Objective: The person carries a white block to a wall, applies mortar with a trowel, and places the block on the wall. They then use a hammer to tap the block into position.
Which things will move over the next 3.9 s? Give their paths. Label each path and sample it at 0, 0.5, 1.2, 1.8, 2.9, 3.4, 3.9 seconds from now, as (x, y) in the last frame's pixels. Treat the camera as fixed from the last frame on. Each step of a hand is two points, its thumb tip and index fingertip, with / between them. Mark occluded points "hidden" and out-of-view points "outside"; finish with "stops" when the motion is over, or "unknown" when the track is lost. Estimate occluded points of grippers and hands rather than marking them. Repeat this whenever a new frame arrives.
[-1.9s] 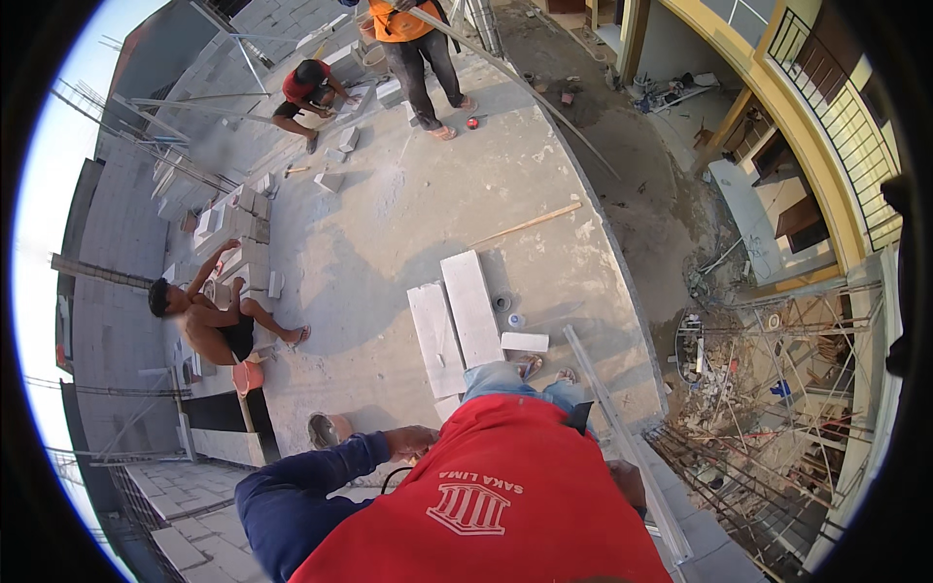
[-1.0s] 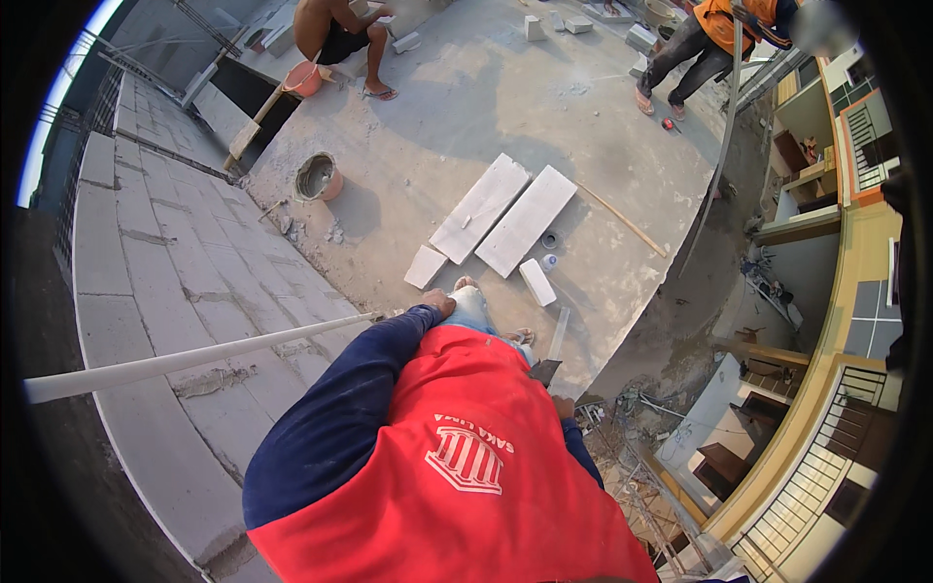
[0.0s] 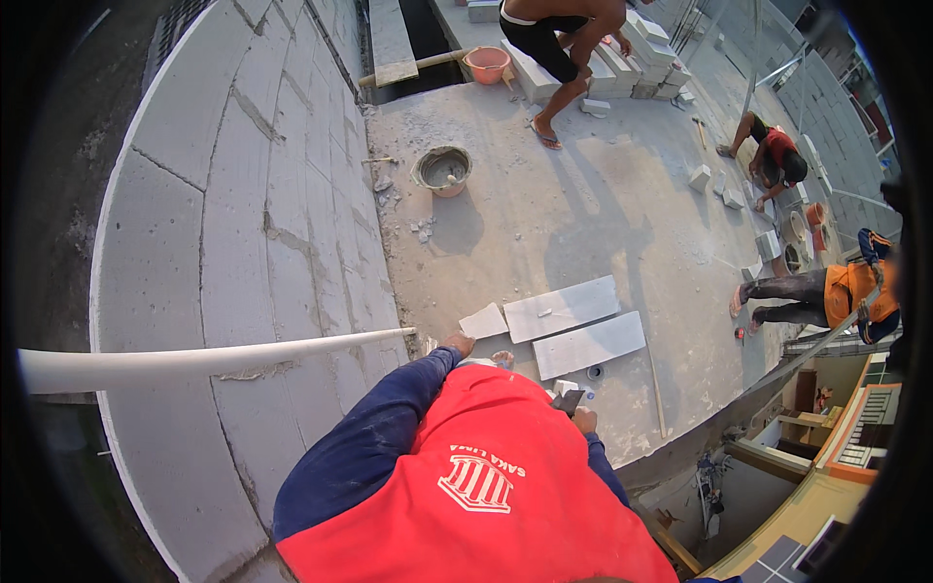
left hand: (468, 342)/(464, 346) (438, 356)/(435, 359) (417, 277)/(412, 282) (204, 10)/(194, 10) outside outside outside/(198, 2)
right hand: (569, 409)/(566, 411) (563, 373)/(567, 373) (542, 287)/(545, 285) (503, 205)/(499, 207) (503, 230)/(499, 233) (510, 268)/(510, 272) (585, 186)/(580, 188)

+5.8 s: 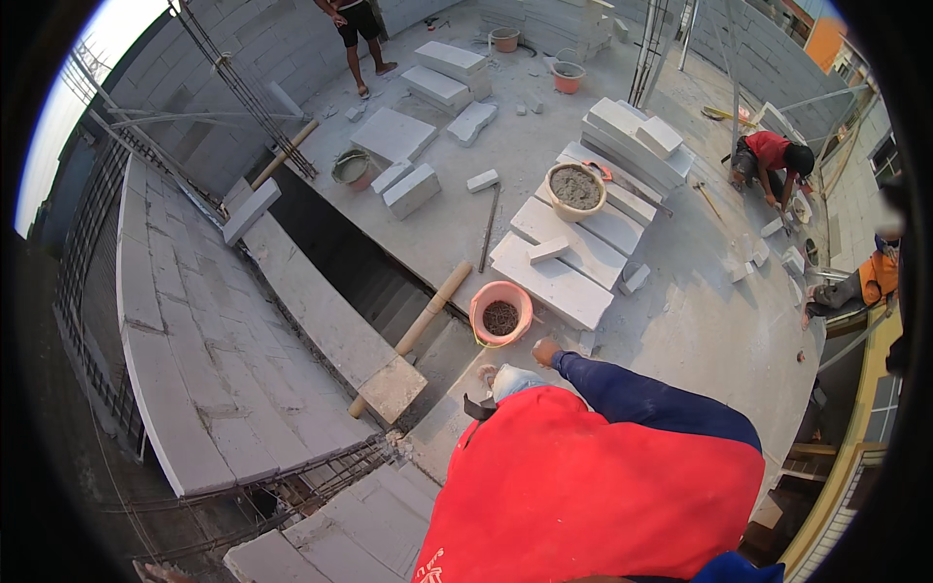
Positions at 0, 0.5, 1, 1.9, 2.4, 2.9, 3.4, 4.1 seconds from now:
right hand: (535, 354)/(537, 362) (563, 362)/(563, 365) (526, 467)/(528, 469) (521, 500)/(517, 506) (589, 529)/(579, 529) (533, 496)/(523, 492) (518, 462)/(515, 452) (531, 437)/(537, 431)

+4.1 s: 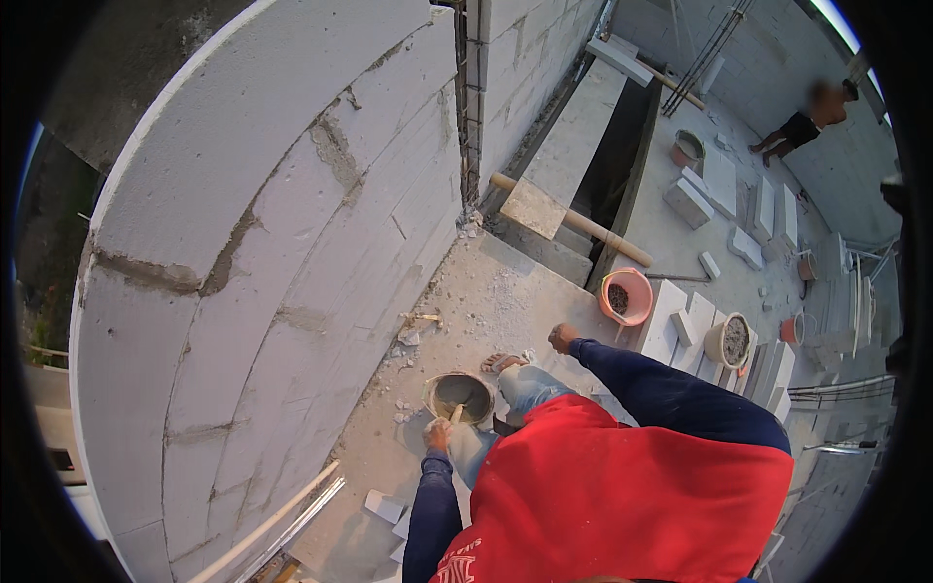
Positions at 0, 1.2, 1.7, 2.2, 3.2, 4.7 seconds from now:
mortar bucket with a trowel in it: (459, 399) (459, 406) (452, 396) (430, 374) (473, 271) (514, 231)
left hand: (438, 420)/(441, 419) (438, 404)/(428, 406) (446, 401)/(444, 403) (403, 364)/(409, 371) (443, 269)/(450, 279) (485, 222)/(487, 236)
right hand: (550, 340)/(554, 345) (567, 480)/(563, 486) (576, 484)/(573, 486) (605, 411)/(599, 412) (602, 330)/(601, 331) (610, 309)/(604, 313)

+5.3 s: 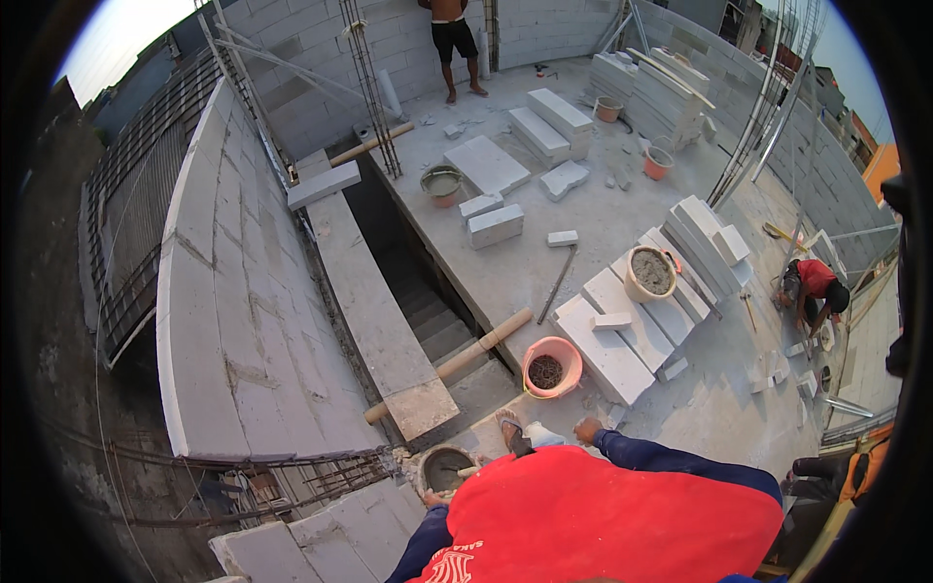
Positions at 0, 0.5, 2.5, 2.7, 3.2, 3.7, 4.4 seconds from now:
mortar bucket with a trowel in it: (446, 472) (446, 469) (393, 359) (391, 358) (394, 344) stops
left hand: (424, 485)/(433, 489) (418, 486)/(437, 487) (388, 368)/(389, 369) (380, 362)/(379, 361) (457, 351)/(447, 349) (494, 352)/(488, 354) (547, 366)/(543, 367)
right hand: (575, 437)/(577, 440) (568, 423)/(568, 429) (566, 342)/(569, 352) (558, 355)/(560, 365) (580, 403)/(576, 410) (590, 448)/(584, 450) (575, 492)/(571, 490)

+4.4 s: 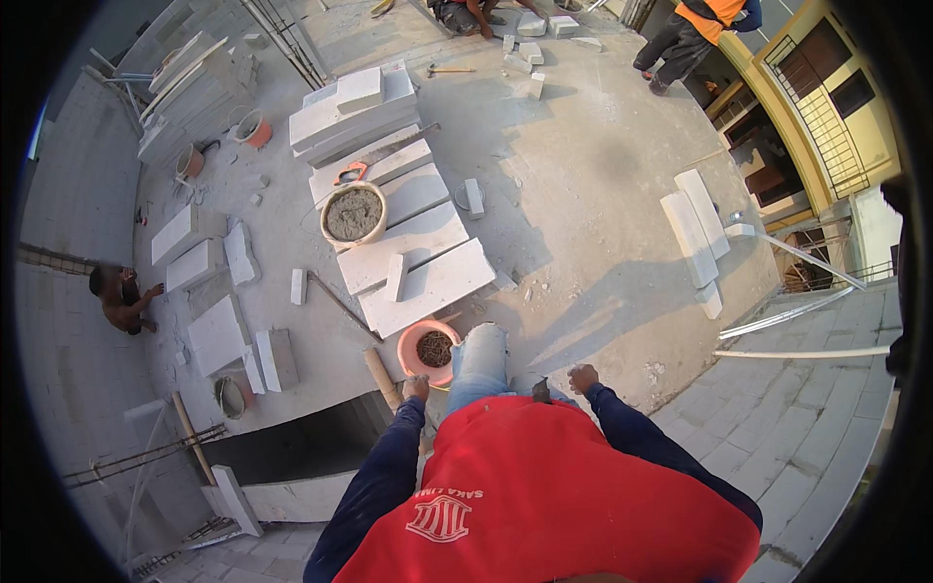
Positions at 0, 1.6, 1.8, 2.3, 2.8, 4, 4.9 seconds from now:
left hand: (426, 379)/(426, 380) (512, 290)/(514, 299) (524, 304)/(524, 308) (504, 320)/(502, 325) (446, 292)/(451, 292) (422, 143)/(424, 150) (411, 117)/(414, 126)
right hand: (572, 373)/(568, 375) (656, 177)/(655, 179) (606, 122)/(604, 126) (557, 226)/(557, 227) (598, 233)/(601, 234) (558, 118)/(557, 119) (461, 45)/(465, 49)

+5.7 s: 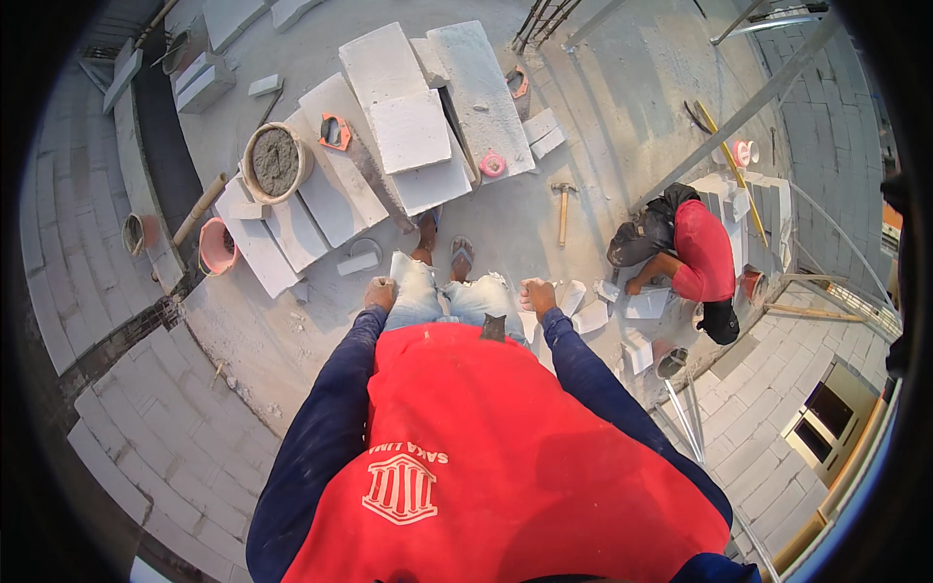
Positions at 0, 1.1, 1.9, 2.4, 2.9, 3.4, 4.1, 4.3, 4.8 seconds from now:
left hand: (389, 285)/(388, 285) (395, 252)/(399, 254) (386, 290)/(382, 282) (369, 340)/(366, 340) (321, 341)/(323, 333) (176, 435)/(169, 421) (190, 550)/(156, 556) (186, 541)/(155, 544) (171, 528)/(147, 528)
right hand: (528, 283)/(523, 283) (521, 323)/(514, 322) (541, 285)/(536, 284) (485, 258)/(481, 258) (424, 267)/(424, 266) (435, 271)/(436, 267) (416, 215)/(421, 216) (391, 201)/(396, 202) unknown

